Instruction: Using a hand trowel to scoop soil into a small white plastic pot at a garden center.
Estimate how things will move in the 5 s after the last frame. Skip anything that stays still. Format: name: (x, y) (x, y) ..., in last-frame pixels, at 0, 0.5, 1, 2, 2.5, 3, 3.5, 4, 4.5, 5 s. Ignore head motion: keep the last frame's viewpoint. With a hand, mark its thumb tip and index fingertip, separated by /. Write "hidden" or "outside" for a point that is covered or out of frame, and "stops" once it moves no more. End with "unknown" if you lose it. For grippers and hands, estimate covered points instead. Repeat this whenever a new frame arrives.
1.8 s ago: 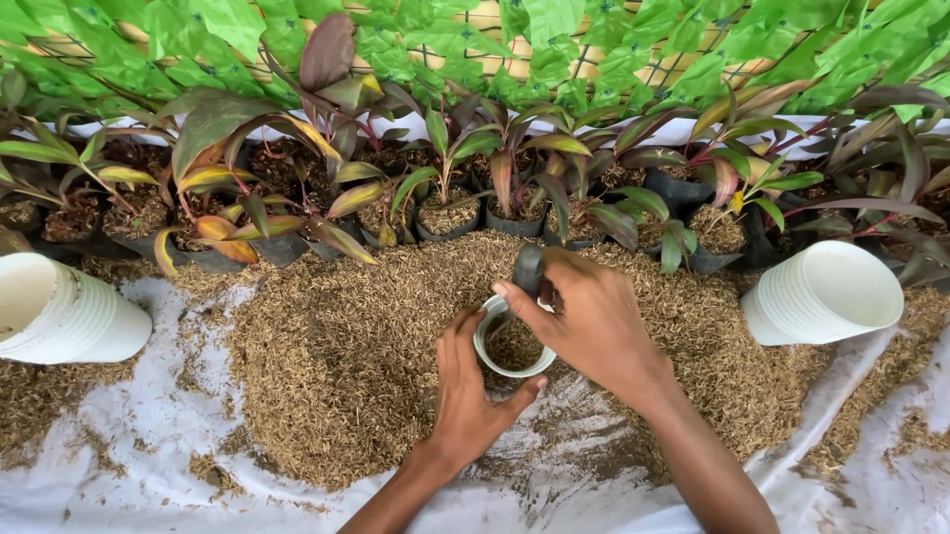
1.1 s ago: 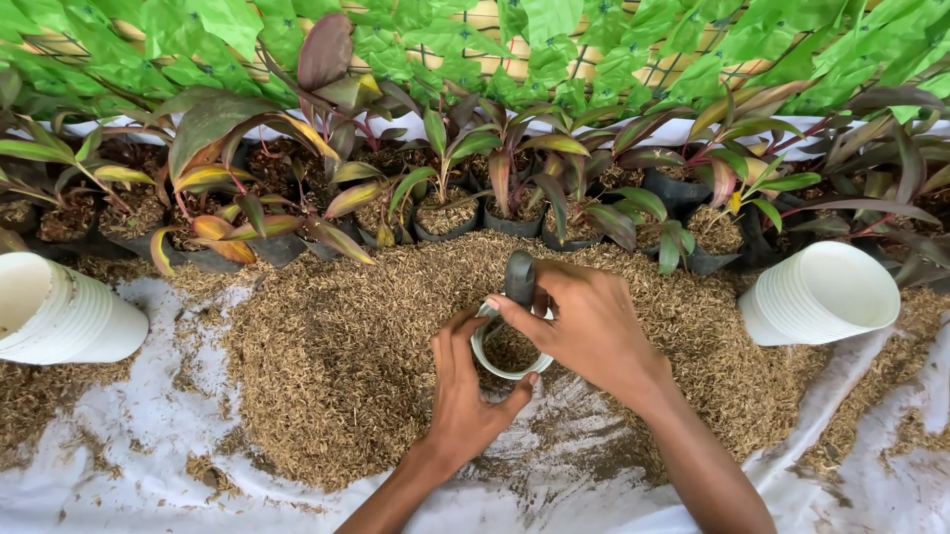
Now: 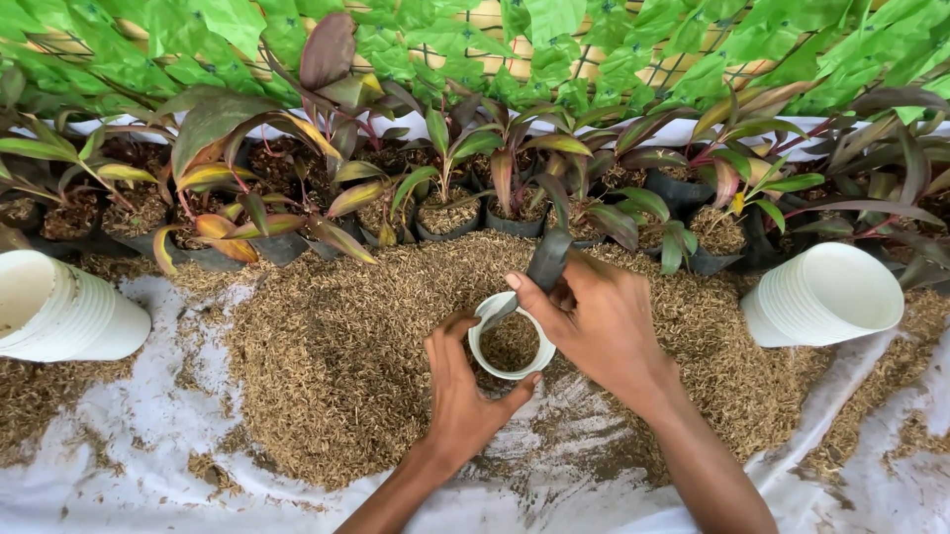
right hand: (517, 283)/(541, 294) (512, 288)/(536, 296) (510, 290)/(538, 300) (512, 284)/(538, 291) (514, 281)/(544, 292) (520, 276)/(547, 279) (507, 290)/(538, 284) (507, 291)/(535, 272) stops

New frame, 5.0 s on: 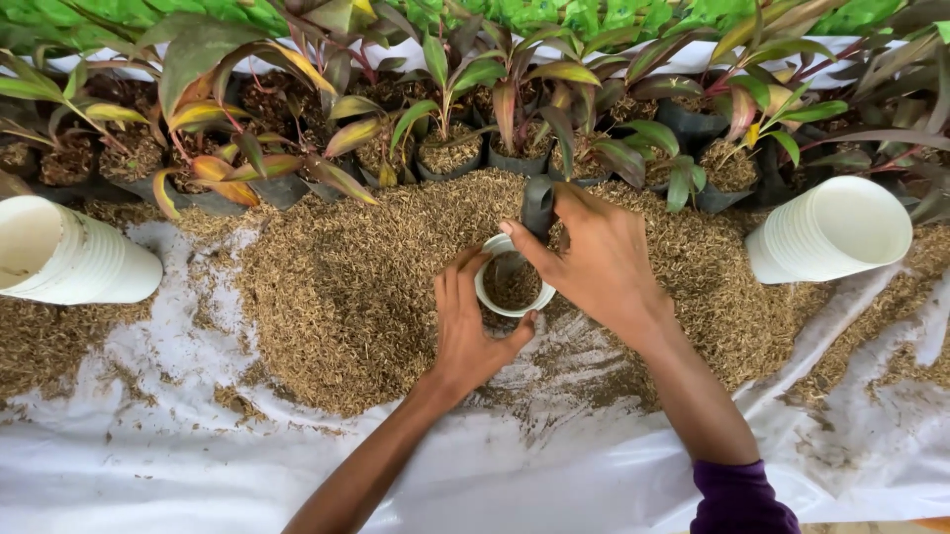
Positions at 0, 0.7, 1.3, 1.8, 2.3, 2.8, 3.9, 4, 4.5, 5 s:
right hand: (509, 221)/(536, 207) (507, 229)/(532, 219) (518, 218)/(537, 205) (515, 220)/(532, 194) (504, 240)/(523, 232) (504, 238)/(522, 227) (515, 223)/(534, 209) (517, 217)/(536, 205) (513, 229)/(523, 207) (505, 239)/(515, 218)

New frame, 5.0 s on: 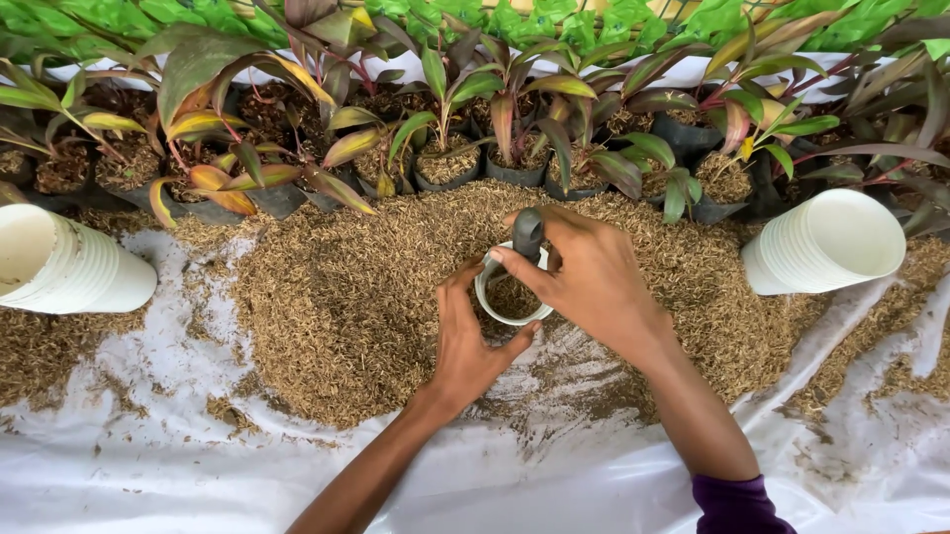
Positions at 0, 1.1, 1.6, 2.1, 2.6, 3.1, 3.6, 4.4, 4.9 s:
black hand trowel: (522, 252) (536, 241) (524, 244) (529, 242) (534, 234) (530, 243) (533, 242) (535, 245) (544, 243)
left hand: (531, 326)/(482, 266) (530, 331)/(480, 264) (535, 326)/(483, 266) (534, 326)/(485, 264) (535, 325)/(485, 258) (525, 337)/(490, 266) (529, 337)/(491, 262) (527, 344)/(497, 267) (523, 344)/(503, 264)
right hand: (503, 250)/(512, 229) (508, 233)/(526, 213) (495, 241)/(521, 224) (504, 238)/(523, 220) (513, 229)/(526, 207) (507, 240)/(521, 217) (505, 236)/(523, 227) (503, 240)/(527, 240) (517, 233)/(540, 235)

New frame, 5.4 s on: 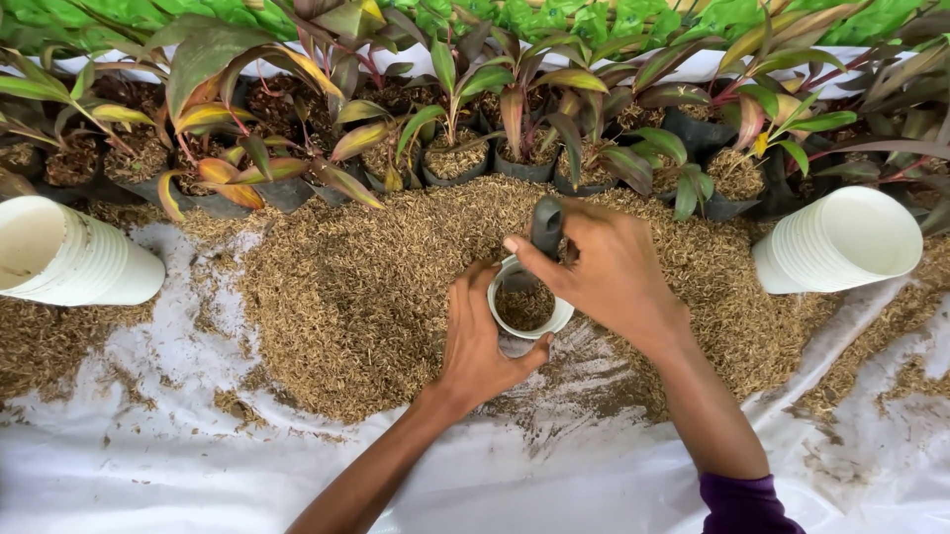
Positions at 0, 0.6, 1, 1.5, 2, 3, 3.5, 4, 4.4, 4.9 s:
left hand: (544, 341)/(500, 267) (546, 343)/(502, 268) (541, 342)/(498, 260) (543, 337)/(497, 253) (541, 333)/(504, 257) (538, 336)/(516, 276) stops
right hand: (506, 241)/(538, 249) (504, 241)/(530, 239) (497, 248)/(521, 243) (511, 233)/(529, 227) (522, 232)/(536, 229) (515, 256)/(531, 247) (518, 239)/(537, 232) (530, 242)/(544, 230) (530, 230)/(545, 214) (520, 248)/(535, 235)

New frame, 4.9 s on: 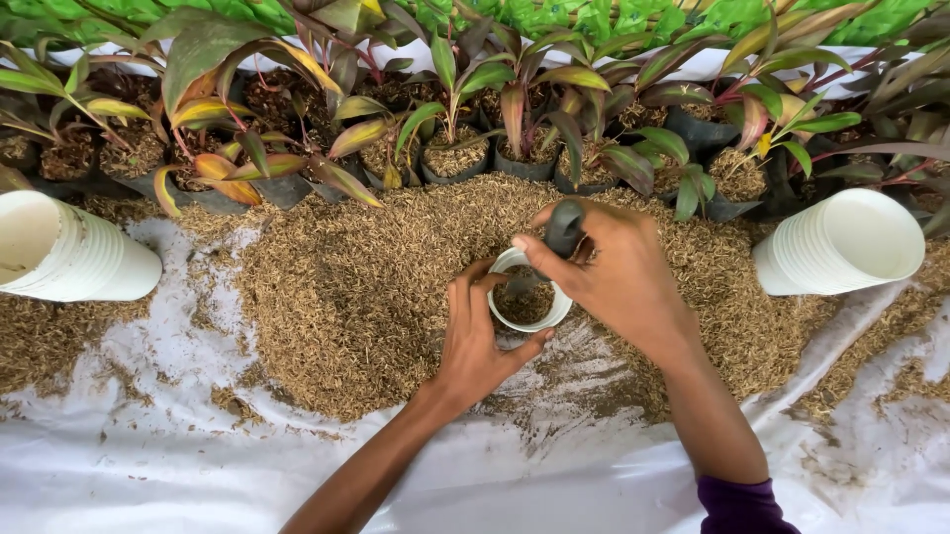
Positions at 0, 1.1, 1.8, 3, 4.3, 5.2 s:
black hand trowel: (549, 251) (554, 248) (534, 236) (525, 253) (533, 248) (539, 242)
right hand: (520, 249)/(535, 236) (527, 230)/(540, 212) (524, 247)/(541, 228) (517, 261)/(529, 244) (520, 251)/(543, 233) (522, 244)/(545, 226)

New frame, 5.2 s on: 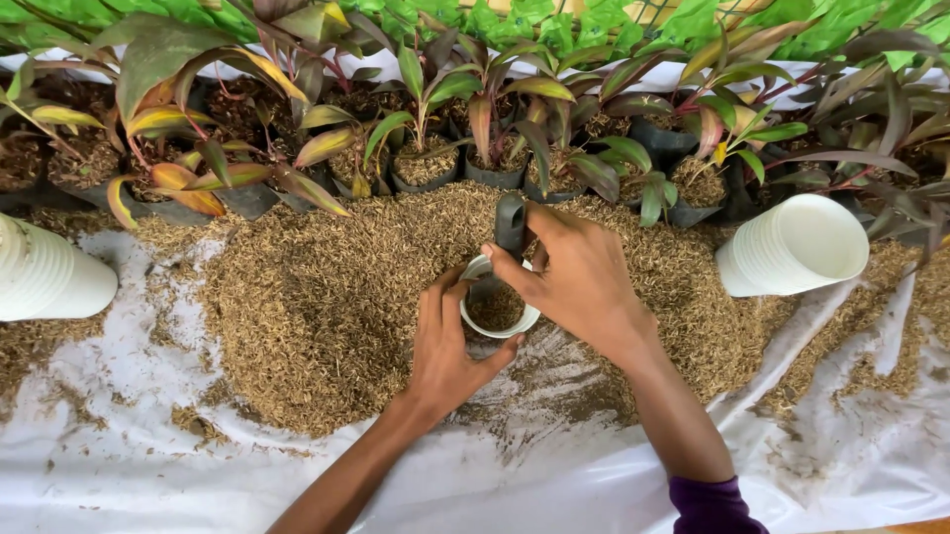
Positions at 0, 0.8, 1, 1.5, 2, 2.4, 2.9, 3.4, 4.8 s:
black hand trowel: (506, 249) (613, 187) (606, 186) (574, 200) (552, 237) (550, 234) (559, 228) (557, 217) (589, 244)
left hand: (520, 340)/(476, 281) (519, 336)/(471, 276) (519, 336)/(472, 277) (515, 338)/(476, 283) (516, 343)/(484, 288) (518, 346)/(487, 294) (518, 347)/(489, 294) (519, 347)/(490, 295) (517, 344)/(464, 271)
right hand: (489, 251)/(512, 233) (623, 154)/(651, 140) (613, 165)/(643, 149) (583, 195)/(603, 164) (581, 253)/(579, 229) (569, 246)/(560, 228) (589, 241)/(568, 216) (585, 225)/(561, 195) (632, 251)/(607, 221)

